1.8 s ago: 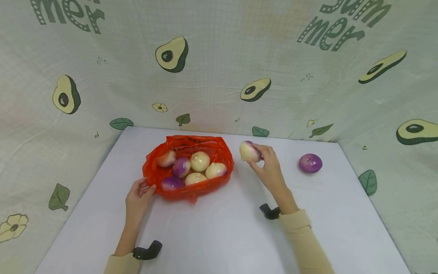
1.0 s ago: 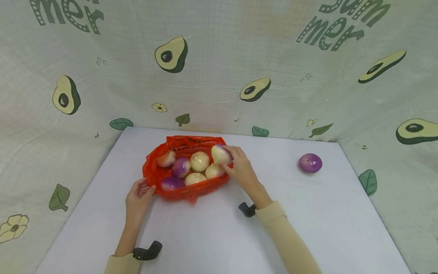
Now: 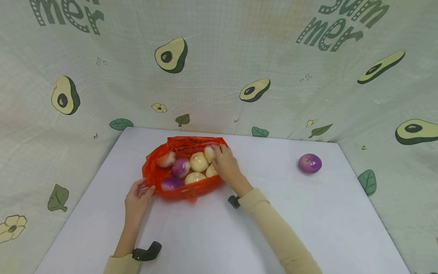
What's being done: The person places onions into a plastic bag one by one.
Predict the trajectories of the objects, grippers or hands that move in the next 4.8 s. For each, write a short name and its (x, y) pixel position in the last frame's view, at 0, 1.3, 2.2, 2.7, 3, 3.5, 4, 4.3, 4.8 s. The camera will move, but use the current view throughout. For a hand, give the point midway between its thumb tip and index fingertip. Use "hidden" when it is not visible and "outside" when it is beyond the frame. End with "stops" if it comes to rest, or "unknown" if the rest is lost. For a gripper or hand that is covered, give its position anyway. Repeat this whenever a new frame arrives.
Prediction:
right hand: (213, 153) (211, 157) (231, 153) (247, 152) (257, 153) (279, 151) (298, 154) (306, 156) (313, 161)

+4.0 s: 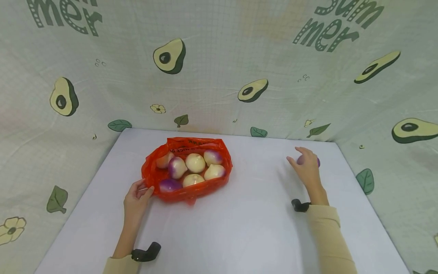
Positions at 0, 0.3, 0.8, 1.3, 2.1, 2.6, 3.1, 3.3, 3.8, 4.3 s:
purple onion: (308, 162) (307, 161) (307, 162) (308, 161) (308, 161) (308, 162) (301, 166) (295, 168) (282, 170) (271, 172)
right hand: (296, 154) (304, 156) (312, 160) (313, 161) (312, 160) (313, 162) (306, 165) (299, 166) (286, 170) (273, 172)

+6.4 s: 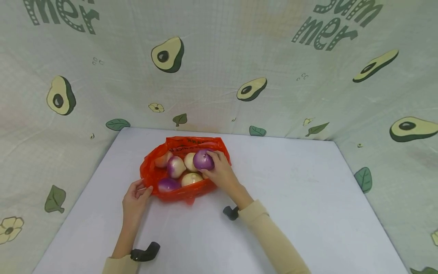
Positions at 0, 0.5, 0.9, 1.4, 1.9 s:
purple onion: (204, 161) (199, 161) (195, 163) stops

